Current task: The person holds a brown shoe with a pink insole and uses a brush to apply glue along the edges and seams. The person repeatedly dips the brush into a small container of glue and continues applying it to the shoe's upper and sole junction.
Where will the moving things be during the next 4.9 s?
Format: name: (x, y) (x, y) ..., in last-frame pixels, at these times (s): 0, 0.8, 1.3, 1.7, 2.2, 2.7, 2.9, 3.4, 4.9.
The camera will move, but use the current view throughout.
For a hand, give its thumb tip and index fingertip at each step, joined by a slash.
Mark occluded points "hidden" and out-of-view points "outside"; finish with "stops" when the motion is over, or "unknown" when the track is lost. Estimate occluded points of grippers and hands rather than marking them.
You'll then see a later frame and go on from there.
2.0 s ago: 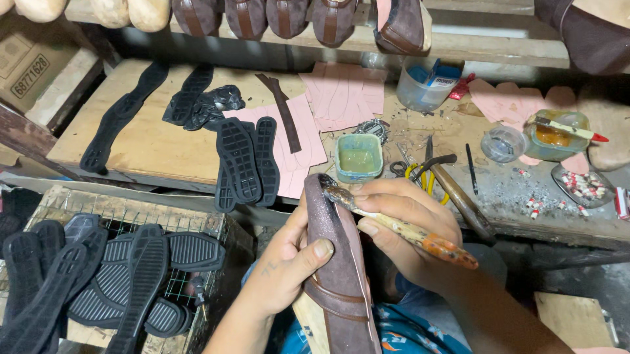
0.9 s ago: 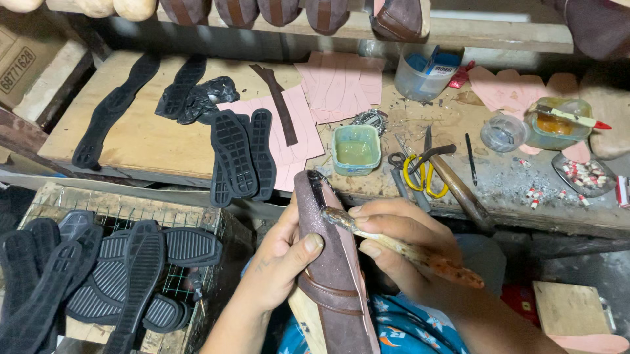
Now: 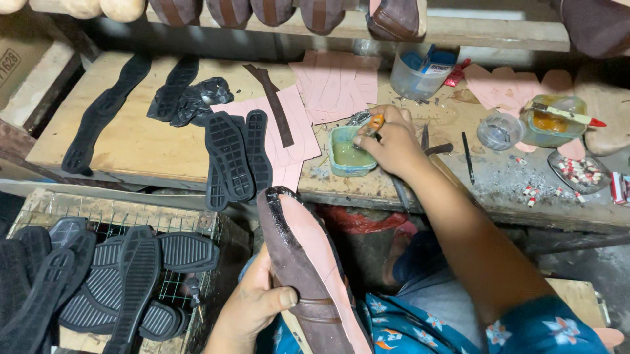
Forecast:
brown shoe with pink insole on a wooden last: (310, 280) (308, 259) (326, 255) stops
glue brush with orange-tipped handle: (370, 131) (399, 141) (404, 154) (420, 177) (421, 179) (419, 196) (418, 200) (416, 210) (414, 229)
left hand: (290, 294)/(298, 230) (275, 247)/(292, 210) (303, 259)/(313, 213) (315, 268)/(315, 214) (326, 275)/(319, 213) (326, 275)/(314, 209) (327, 270)/(314, 209) (320, 263)/(312, 208) (311, 251)/(314, 207)
right hand: (359, 142)/(365, 137) (385, 144)/(381, 151) (397, 158)/(382, 154) (388, 189)/(385, 175) (385, 187)/(384, 166) (382, 204)/(381, 183) (382, 207)/(380, 186) (381, 217)/(379, 196) (376, 230)/(377, 211)

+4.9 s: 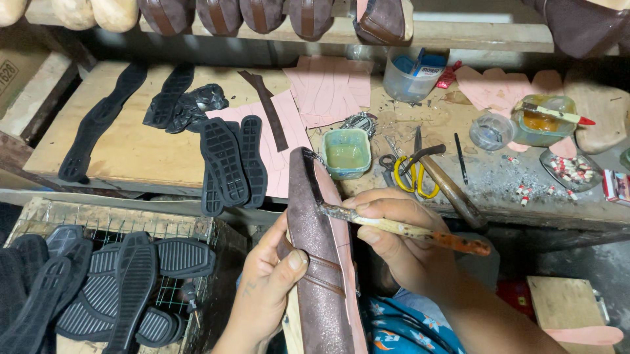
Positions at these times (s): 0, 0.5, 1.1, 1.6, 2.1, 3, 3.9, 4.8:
glue brush with orange-tipped handle: (404, 229) (405, 241) (405, 257) (426, 258) (416, 254) (413, 213) (407, 224) (402, 237)
left hand: (304, 253)/(307, 210) (298, 248)/(302, 207) (290, 242)/(296, 201) (291, 250)/(293, 199) (292, 253)/(300, 204) (304, 264)/(306, 206) (307, 262)/(307, 207) (293, 250)/(301, 206)
right hand: (367, 231)/(366, 212) (367, 244)/(367, 224) (369, 260)/(368, 238) (388, 265)/(382, 247) (378, 268)/(372, 249) (373, 224)/(369, 206) (367, 227)/(365, 208) (364, 241)/(360, 224)

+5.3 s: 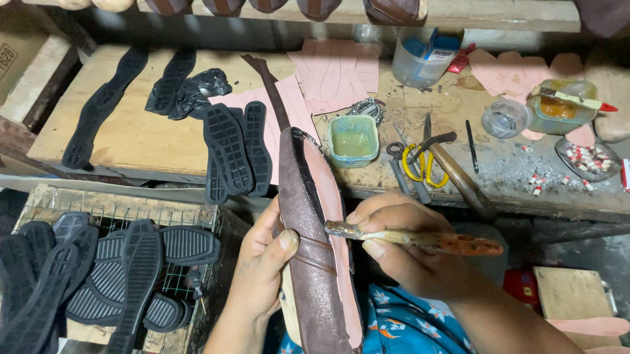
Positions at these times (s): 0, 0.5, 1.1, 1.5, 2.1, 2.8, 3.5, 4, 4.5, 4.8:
brown shoe with pink insole on a wooden last: (315, 241) (316, 243) (315, 242) (309, 244) (282, 237) (302, 223) (320, 229) stops
glue brush with orange-tipped handle: (413, 238) (420, 235) (416, 238) (428, 217) (364, 127) (399, 152) (407, 203) (412, 212) (411, 217) (406, 219)
left hand: (292, 233)/(300, 190) (293, 236)/(302, 190) (292, 235)/(297, 189) (277, 230)/(296, 191) (243, 247)/(276, 229) (264, 231)/(292, 208) (288, 235)/(303, 207) stops
right hand: (373, 244)/(369, 228) (380, 241)/(376, 227) (379, 248)/(372, 235) (385, 228)/(379, 221) (354, 140)/(365, 132) (392, 158)/(383, 157) (378, 228)/(377, 206) (376, 225)/(382, 205) (373, 229)/(373, 220) (372, 230)/(377, 214)

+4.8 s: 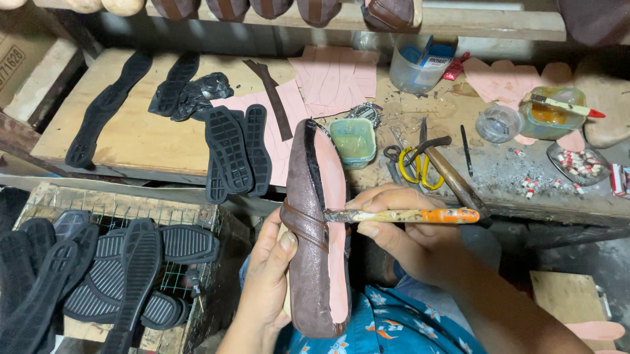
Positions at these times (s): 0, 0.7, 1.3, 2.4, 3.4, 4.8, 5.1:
brown shoe with pink insole on a wooden last: (317, 227) (313, 223) (310, 220) (310, 222) (310, 221) (305, 212) (303, 212)
glue brush with orange-tipped handle: (402, 216) (399, 226) (380, 264) (397, 245) (414, 240) (418, 241) (415, 259)
left hand: (291, 234)/(299, 206) (286, 229)/(296, 208) (287, 229)/(290, 207) (285, 223)/(292, 208) (292, 228)/(287, 203) (287, 229)/(278, 197) (287, 229)/(277, 197)
right hand: (369, 228)/(373, 211) (368, 237)/(373, 217) (349, 260)/(365, 234) (363, 250)/(369, 234) (378, 250)/(378, 234) (386, 254)/(390, 233) (375, 264)/(381, 242)

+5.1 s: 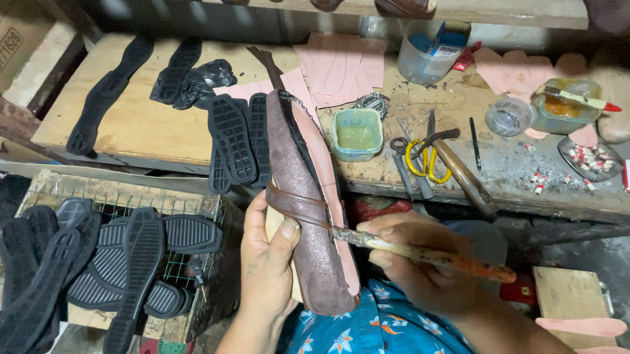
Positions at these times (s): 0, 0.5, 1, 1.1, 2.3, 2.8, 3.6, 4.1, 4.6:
brown shoe with pink insole on a wooden last: (308, 204) (303, 201) (308, 175) (311, 164) (309, 146) (303, 146) (280, 261) (266, 272) (258, 266)
glue brush with orange-tipped handle: (422, 254) (412, 267) (404, 239) (402, 221) (404, 211) (402, 228) (397, 125) (371, 111) (407, 118)
left hand: (292, 221)/(281, 188) (289, 216)/(275, 185) (286, 186)/(287, 162) (292, 175)/(293, 151) (293, 158)/(285, 134) (285, 157)/(280, 134) (253, 262)/(277, 259) (190, 323)/(229, 279) (231, 320)/(220, 282)
right hand: (381, 258)/(387, 236) (374, 268)/(382, 243) (368, 247)/(369, 222) (359, 230)/(360, 207) (368, 211)/(364, 190) (366, 228)/(362, 208) (380, 132)/(381, 125) (363, 122)/(370, 113) (392, 123)/(392, 128)

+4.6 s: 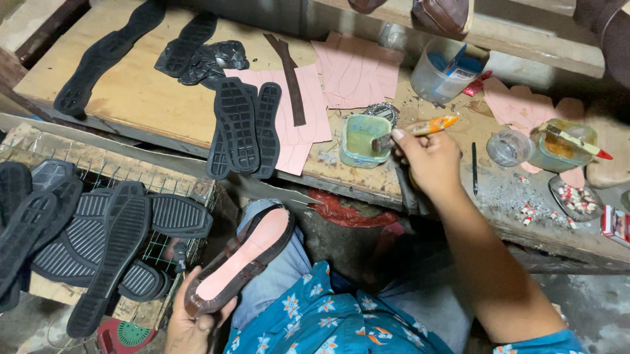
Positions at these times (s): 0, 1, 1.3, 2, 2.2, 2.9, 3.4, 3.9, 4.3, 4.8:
brown shoe with pink insole on a wooden last: (241, 259) (250, 185) (252, 182) (261, 180) (267, 182) (280, 190) (284, 193) (293, 201) (296, 205) (299, 211)
glue brush with orange-tipped handle: (414, 133) (364, 204) (367, 241) (377, 276) (383, 256) (398, 265) (394, 274) (405, 282) stops
left hand: (206, 311)/(198, 270) (271, 246)/(224, 214) (278, 251)/(235, 217) (282, 249)/(249, 208) (288, 250)/(255, 210) (299, 257)/(266, 209) (303, 257)/(273, 209) (306, 261)/(280, 205) (308, 259)/(283, 205) (308, 264)/(286, 206)
right hand: (399, 135)/(398, 140) (337, 214)/(335, 195) (326, 250)/(330, 230) (332, 281)/(338, 254) (339, 256)/(342, 234) (349, 264)/(360, 239) (347, 273)/(355, 246) (356, 275)/(365, 256) (349, 273)/(357, 253) (354, 273)/(362, 254)

